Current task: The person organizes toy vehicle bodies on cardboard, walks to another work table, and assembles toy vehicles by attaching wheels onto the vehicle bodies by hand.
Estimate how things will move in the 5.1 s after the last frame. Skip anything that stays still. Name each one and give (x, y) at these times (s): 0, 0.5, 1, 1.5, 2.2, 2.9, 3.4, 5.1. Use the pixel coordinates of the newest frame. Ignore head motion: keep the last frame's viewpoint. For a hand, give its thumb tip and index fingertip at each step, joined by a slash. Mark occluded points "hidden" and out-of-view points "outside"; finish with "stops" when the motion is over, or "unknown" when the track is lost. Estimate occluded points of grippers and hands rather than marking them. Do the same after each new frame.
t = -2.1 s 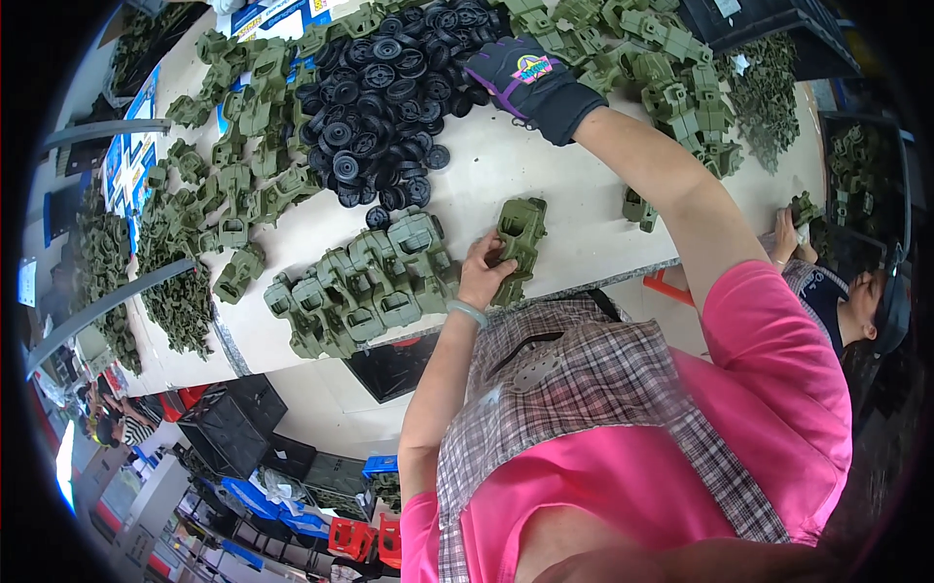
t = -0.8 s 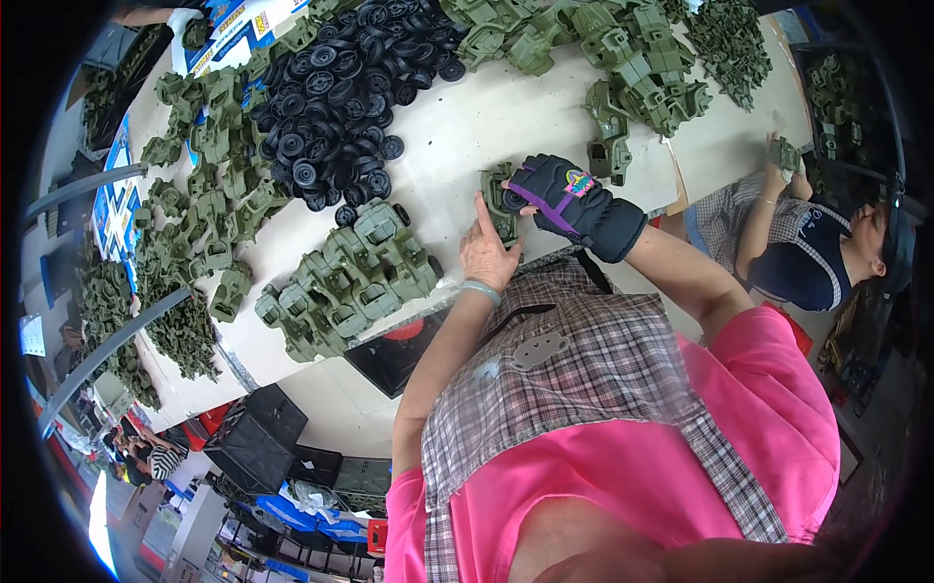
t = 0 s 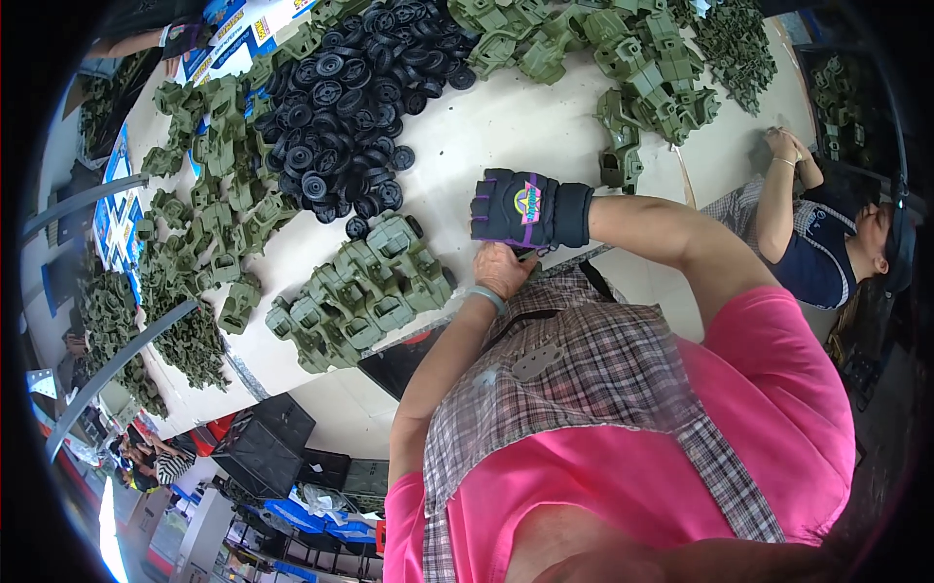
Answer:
green toy vehicle body: (522, 254) (507, 239) (489, 224) (510, 236) (515, 231) (520, 236) (522, 238) (493, 225)
black toy wheel: (516, 206) (500, 203) (487, 202) (490, 191) hidden hidden hidden hidden
black toy wheel: hidden hidden hidden (505, 156) (529, 167) hidden hidden hidden
left hand: (535, 262)/(504, 226) (539, 261)/(508, 224) (524, 245)/(459, 216) (480, 242)/(489, 191) (504, 255)/(492, 228) (507, 254)/(497, 227) (508, 246)/(503, 233) (524, 249)/(460, 215)
right hand: (487, 220)/(480, 204) (483, 210)/(484, 195) (474, 148)/(465, 129) (516, 174)/(507, 159) (543, 183)/(528, 163) (559, 225)/(535, 206) (522, 218)/(512, 204) (525, 183)/(518, 160)

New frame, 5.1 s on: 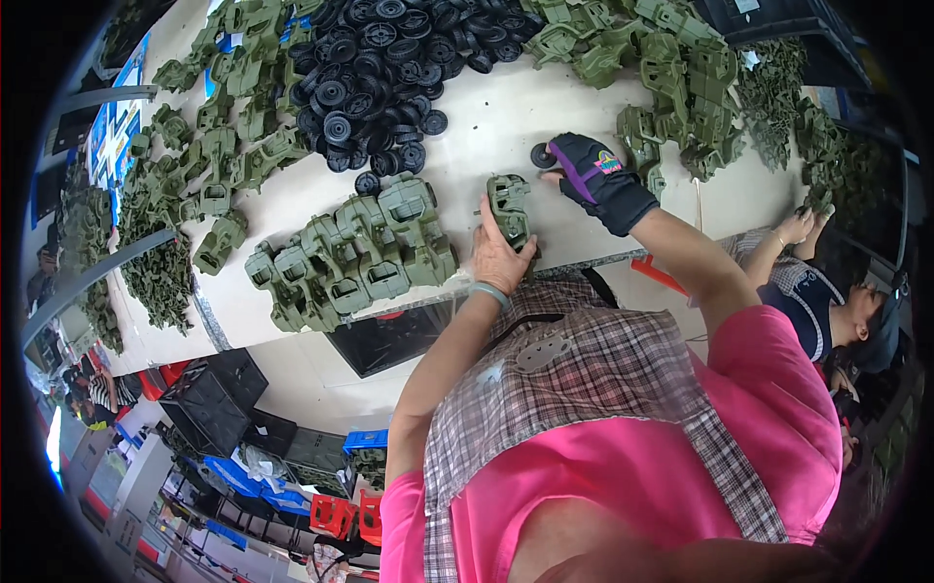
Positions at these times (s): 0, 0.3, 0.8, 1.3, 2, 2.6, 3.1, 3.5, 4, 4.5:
green toy vehicle body: (508, 211) (510, 213) (507, 212) (520, 234) (499, 217) (513, 232) (531, 216) stops
black toy wheel: (543, 154) (532, 167) (516, 195) hidden hidden (488, 183) hidden hidden hidden hidden
black toy wheel: hidden hidden hidden hidden hidden (535, 158) (562, 169) hidden hidden hidden
left hand: (532, 242)/(477, 193) (532, 242)/(476, 193) (533, 241)/(475, 193) (539, 241)/(497, 209) (530, 237)/(466, 199) (493, 243)/(513, 193) (512, 240)/(505, 206) (514, 240)/(505, 209) (505, 229)/(503, 210) (522, 220)/(517, 200)
right hand: (550, 177)/(549, 153) (543, 181)/(530, 155) (535, 209)/(507, 180) (491, 220)/(479, 206) (464, 151)/(476, 125) (540, 150)/(541, 150) (571, 182)/(559, 157) (569, 220)/(548, 193) (560, 222)/(538, 196) (527, 206)/(511, 184)

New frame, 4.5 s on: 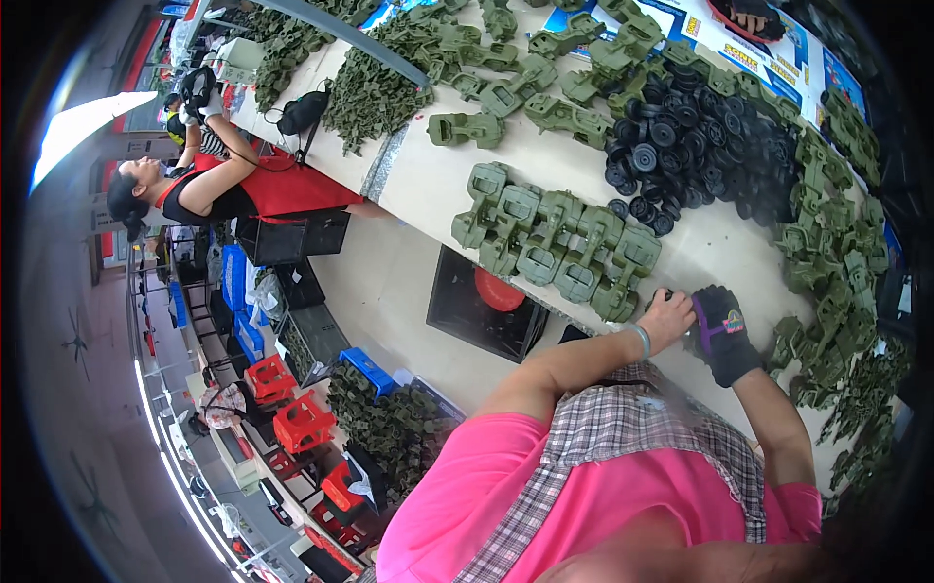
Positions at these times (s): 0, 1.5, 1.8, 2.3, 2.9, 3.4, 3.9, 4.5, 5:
green toy vehicle body: (692, 332) (530, 215) (475, 201) (480, 211) (461, 208) (473, 211) stops
green toy vehicle body: (784, 345) (784, 345) (784, 345) (784, 345) (784, 345) (784, 345) (757, 367) (709, 306) (690, 303)
left hand: (678, 331)/(687, 315) (526, 225)/(502, 205) (478, 201)/(467, 200) (481, 213)/(476, 211) (463, 215)/(460, 213) (434, 200)/(430, 196) (576, 245)/(588, 233) (681, 336)/(691, 289) (677, 347)/(676, 291)
right hand: (693, 325)/(697, 302) (686, 303)/(682, 291) (657, 320)/(653, 308) (635, 310)/(631, 301) (638, 312)/(633, 303) (686, 334)/(691, 314) (750, 369)/(764, 370) (745, 310)/(750, 295) (758, 224)/(765, 201)

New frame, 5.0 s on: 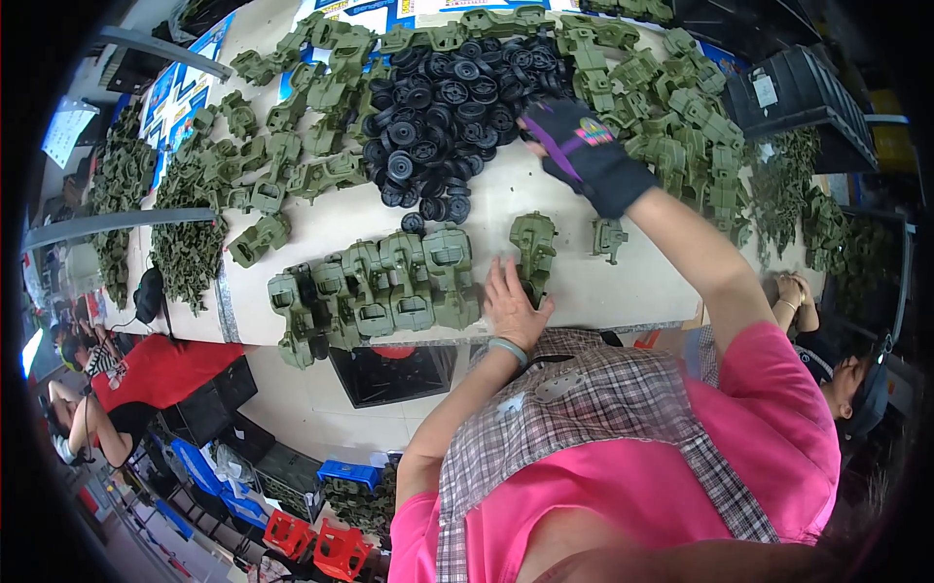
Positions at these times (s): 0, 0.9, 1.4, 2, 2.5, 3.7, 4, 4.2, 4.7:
green toy vehicle body: (533, 254) (524, 246) (517, 262) (541, 266) (542, 280) (545, 302) (548, 282) (547, 283) (542, 275)
black toy wheel: hidden (571, 222) (574, 231) (577, 239) (569, 258) hidden hidden hidden (566, 259)
left hand: (548, 299)/(509, 255) (534, 286)/(507, 235) (533, 302)/(501, 256) (539, 299)/(515, 256) (542, 304)/(518, 263) (552, 312)/(531, 269) (555, 311)/(533, 265) (558, 311)/(533, 262) (306, 237)/(308, 228)
right hand: (536, 145)/(529, 118) (517, 163)/(502, 146) (582, 224)/(575, 211) (579, 237)/(576, 228) (571, 254)/(566, 245) (530, 265)/(528, 254) (538, 216)/(546, 211) (532, 220)/(532, 211) (581, 238)/(577, 234)

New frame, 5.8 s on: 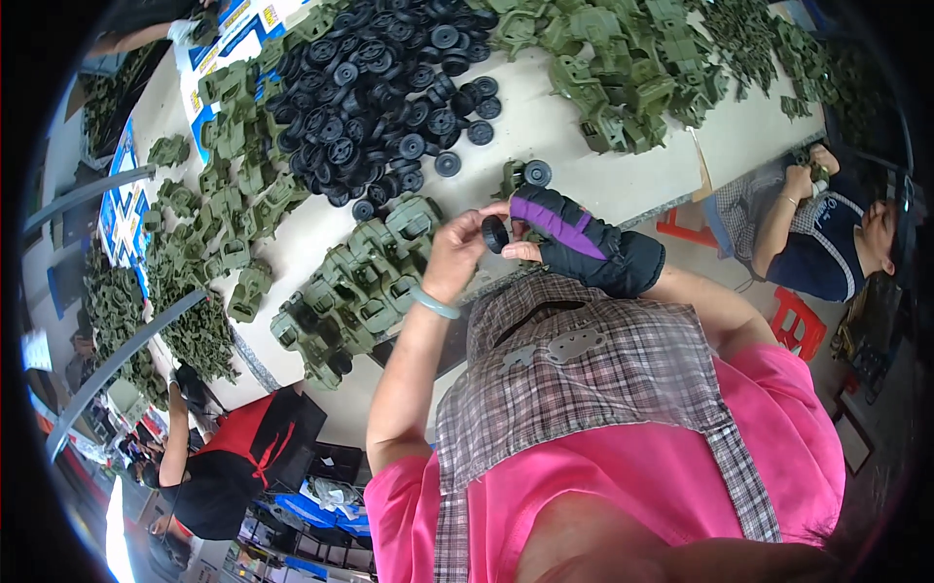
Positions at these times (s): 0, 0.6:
green toy vehicle body: (514, 187) (532, 225)
black toy wheel: (495, 233) (609, 194)
left hand: (488, 235)/(497, 217) (507, 207)/(541, 195)
right hand: (509, 254)/(489, 209) (604, 214)/(601, 179)

